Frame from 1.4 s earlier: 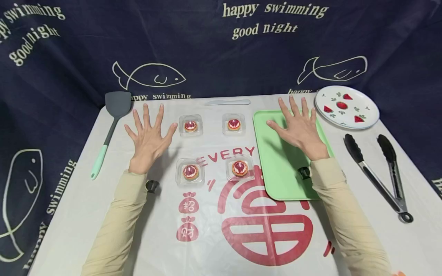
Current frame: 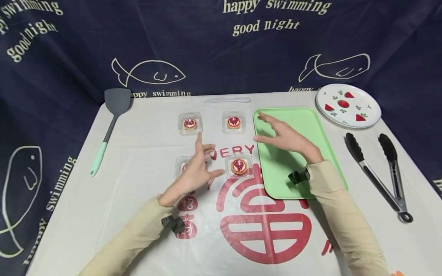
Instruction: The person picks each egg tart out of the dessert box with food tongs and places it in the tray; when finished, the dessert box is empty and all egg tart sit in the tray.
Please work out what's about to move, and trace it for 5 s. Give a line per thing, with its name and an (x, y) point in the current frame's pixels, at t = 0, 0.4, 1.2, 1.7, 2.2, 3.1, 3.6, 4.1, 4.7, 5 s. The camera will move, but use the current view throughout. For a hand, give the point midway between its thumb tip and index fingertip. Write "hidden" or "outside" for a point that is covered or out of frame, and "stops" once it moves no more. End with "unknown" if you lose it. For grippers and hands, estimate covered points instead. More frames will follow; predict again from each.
clear plastic dessert box lid: (239, 166) (239, 166) (239, 166) (239, 166) (239, 165) (239, 159) (241, 157) (241, 170) (244, 197) (245, 197)
left hand: (214, 150) (228, 165) (235, 163) (237, 162) (238, 164) (239, 158) (238, 154) (238, 169) (241, 199) (243, 200)
right hand: (261, 125) (247, 149) (244, 166) (243, 167) (244, 167) (247, 150) (247, 151) (248, 174) (248, 197) (249, 198)

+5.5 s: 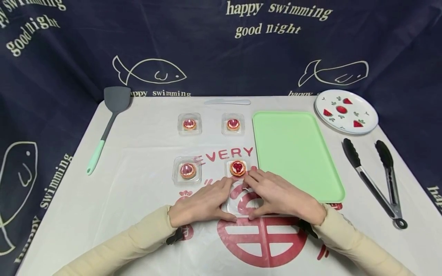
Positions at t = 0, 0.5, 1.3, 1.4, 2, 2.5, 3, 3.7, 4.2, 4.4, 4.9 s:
left hand: (241, 201) (229, 190) (183, 155) (184, 161) (190, 172) (192, 170) (192, 170) (190, 170) stops
right hand: (249, 200) (239, 180) (200, 158) (198, 159) (196, 172) stops

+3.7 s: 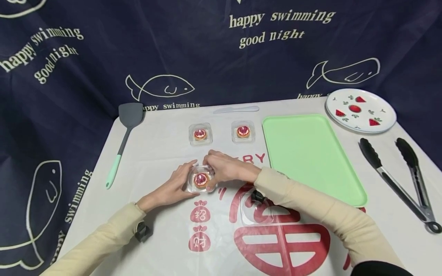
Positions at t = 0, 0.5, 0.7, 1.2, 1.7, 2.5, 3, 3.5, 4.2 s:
clear plastic dessert box lid: (201, 179) (200, 179) (200, 179) (201, 178) (200, 178) (201, 177) (200, 169) (202, 167) (203, 194)
left hand: (202, 178) (201, 177) (200, 177) (200, 177) (200, 177) (199, 177) (201, 172) (202, 165) (204, 189)
right hand: (210, 181) (209, 180) (210, 180) (210, 179) (210, 180) (209, 177) (207, 165) (214, 164) (209, 192)

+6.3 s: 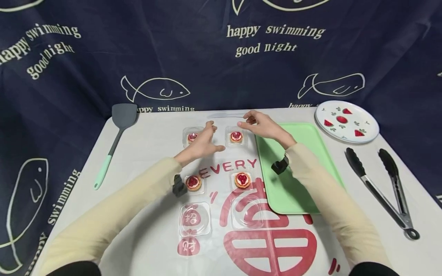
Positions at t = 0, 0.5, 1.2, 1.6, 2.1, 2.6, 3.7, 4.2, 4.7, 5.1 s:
clear plastic dessert box lid: (236, 136) (237, 136) (238, 135) (237, 135) (239, 132) (239, 128) (240, 145) (239, 156) stops
left hand: (224, 136) (233, 137) (238, 135) (237, 135) (237, 135) (238, 130) (237, 144) (237, 155) (236, 156) (228, 150)
right hand: (246, 121) (244, 131) (245, 136) (245, 134) (245, 134) (246, 127) (246, 143) (247, 154) (249, 156) (248, 147)

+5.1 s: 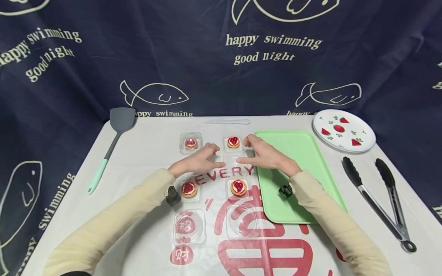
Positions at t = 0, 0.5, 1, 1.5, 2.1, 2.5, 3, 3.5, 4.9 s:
left hand: (225, 156) (191, 137) (190, 141) (192, 142) (193, 141) (194, 142) (195, 144) (195, 144) (193, 141)
right hand: (245, 153) (227, 135) (208, 132) (200, 140) stops

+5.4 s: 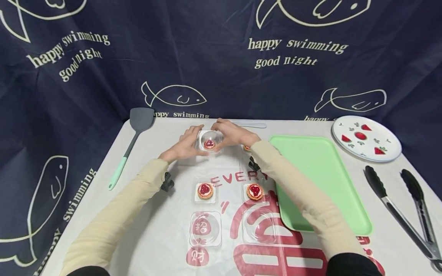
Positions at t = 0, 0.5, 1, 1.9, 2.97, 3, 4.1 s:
clear plastic dessert box lid: (211, 140) (211, 138) (212, 140) (209, 156) (206, 163) (206, 163) (211, 163)
left hand: (210, 140) (211, 140) (211, 137) (208, 156) (204, 163) (205, 164) (249, 180)
right hand: (217, 142) (218, 136) (221, 135) (218, 155) (217, 164) (218, 164) (289, 145)

